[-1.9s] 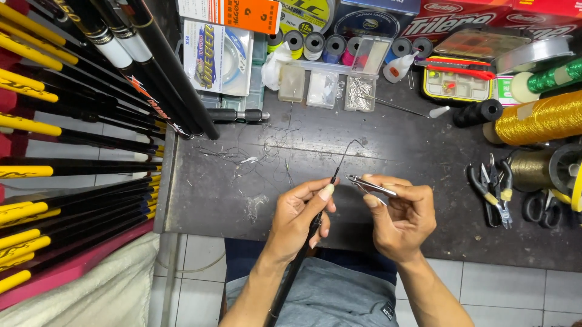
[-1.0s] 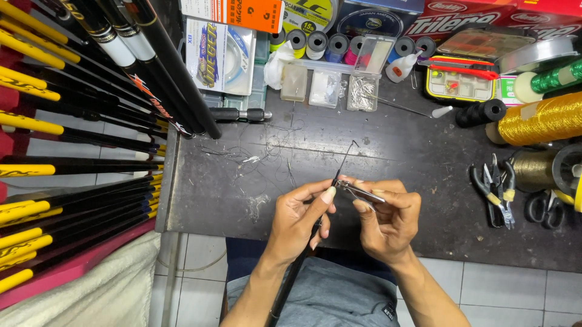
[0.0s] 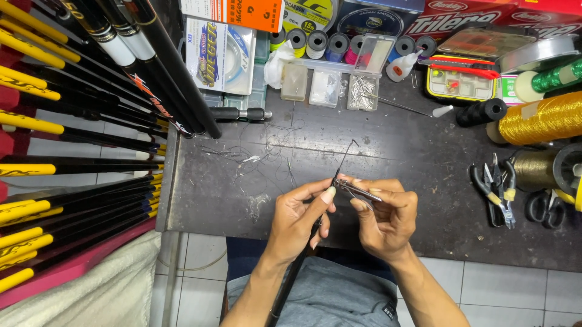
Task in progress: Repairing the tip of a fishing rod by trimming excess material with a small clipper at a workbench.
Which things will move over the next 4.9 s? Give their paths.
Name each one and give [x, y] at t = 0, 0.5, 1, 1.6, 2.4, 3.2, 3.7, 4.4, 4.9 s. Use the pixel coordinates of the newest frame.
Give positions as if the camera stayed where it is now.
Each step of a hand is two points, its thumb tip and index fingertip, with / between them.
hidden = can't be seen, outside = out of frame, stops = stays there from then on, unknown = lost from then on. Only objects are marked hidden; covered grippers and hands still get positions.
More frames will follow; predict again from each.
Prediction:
black telescopic fishing rod: [301, 254] [301, 254] [301, 254] [300, 254] [299, 255] [302, 254] [302, 256] [289, 248] [288, 244]
silver nail clipper: [358, 191] [357, 191] [356, 193] [355, 193] [372, 183] hidden hidden [359, 142] [341, 137]
left hand: [330, 196]/[335, 181] [330, 194]/[335, 180] [330, 193]/[335, 180] [330, 193]/[334, 179] [329, 193]/[334, 180] [309, 182]/[335, 185] [311, 182]/[334, 192] [307, 176]/[321, 181] [304, 174]/[321, 174]
right hand: [356, 201]/[373, 194] [354, 202]/[372, 194] [350, 204]/[368, 196] [346, 204]/[364, 195] [364, 197]/[389, 183] [361, 176]/[350, 164] [341, 165]/[339, 174] [350, 146]/[350, 145] [345, 146]/[355, 121]

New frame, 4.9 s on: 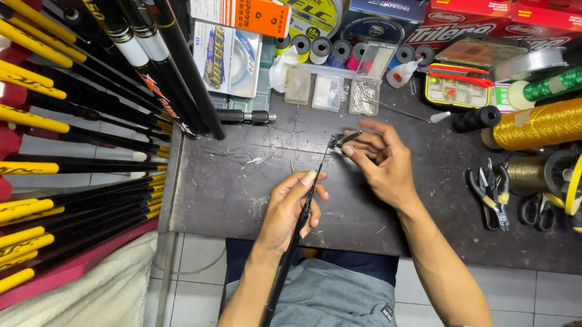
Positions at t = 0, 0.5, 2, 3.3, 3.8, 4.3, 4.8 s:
black telescopic fishing rod: [293, 246] [292, 246] [290, 249] [292, 250] [300, 257] stops
silver nail clipper: [344, 141] [344, 149] [352, 106] [341, 104] [380, 172] [369, 196] [367, 195]
left hand: [309, 177]/[325, 177] [308, 177]/[324, 178] [312, 177]/[321, 184] [313, 182]/[324, 180] [327, 192]/[338, 189] [333, 197]/[343, 189] [332, 197]/[343, 189]
right hand: [348, 150]/[358, 125] [344, 159]/[353, 141] [351, 113]/[364, 103] [340, 109]/[351, 102] [376, 181]/[401, 172] [371, 209]/[391, 202] [366, 209]/[386, 203]

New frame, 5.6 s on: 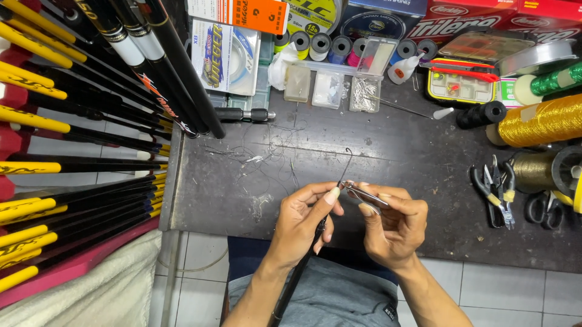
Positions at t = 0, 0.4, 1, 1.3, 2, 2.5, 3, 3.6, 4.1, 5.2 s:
right hand: [366, 207]/[384, 200] [365, 206]/[384, 200] [364, 206]/[382, 199] [364, 206]/[382, 199] [363, 205]/[382, 198] [364, 206]/[382, 199] [365, 208]/[390, 196] [363, 188]/[370, 185] [490, 119]/[498, 91] [578, 8]/outside

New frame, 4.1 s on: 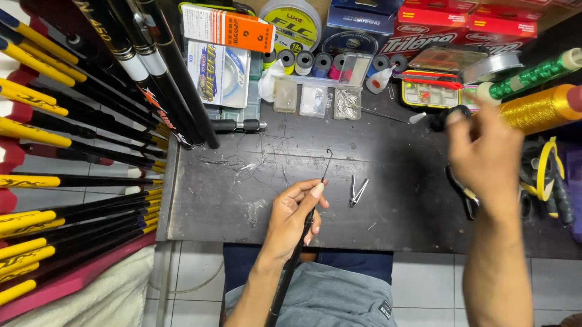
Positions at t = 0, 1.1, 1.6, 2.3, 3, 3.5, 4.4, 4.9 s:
black telescopic fishing rod: [295, 253] [294, 256] [294, 257] [295, 259] [306, 260] [307, 260] [325, 237] [318, 245]
left hand: [319, 189]/[328, 184] [318, 191]/[327, 186] [317, 192]/[327, 186] [318, 194]/[326, 190] [330, 190]/[340, 191] [312, 194]/[326, 193] [293, 297]/[307, 295] [293, 287]/[311, 292]
right hand: [456, 119]/[460, 94] [515, 24]/outside [508, 58]/[529, 27] [328, 261]/[331, 269] [283, 288]/[289, 314] [289, 278]/[290, 303] [318, 232]/[325, 267] [349, 189]/[337, 181]

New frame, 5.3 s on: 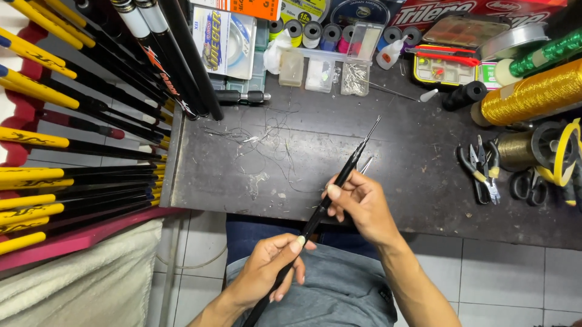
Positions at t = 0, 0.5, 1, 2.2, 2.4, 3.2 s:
black telescopic fishing rod: [312, 225] [312, 222] [309, 222] [303, 234] [302, 238] [312, 237]
left hand: [300, 243]/[317, 251] [303, 237]/[317, 244] [311, 239]/[316, 220] [314, 243]/[308, 218] [312, 251]/[309, 222] [333, 236]/[330, 200]
right hand: [331, 189]/[329, 189] [355, 162]/[339, 163] [340, 185]/[334, 192] [315, 213]/[315, 231] [313, 215]/[307, 232] [324, 225]/[327, 242]

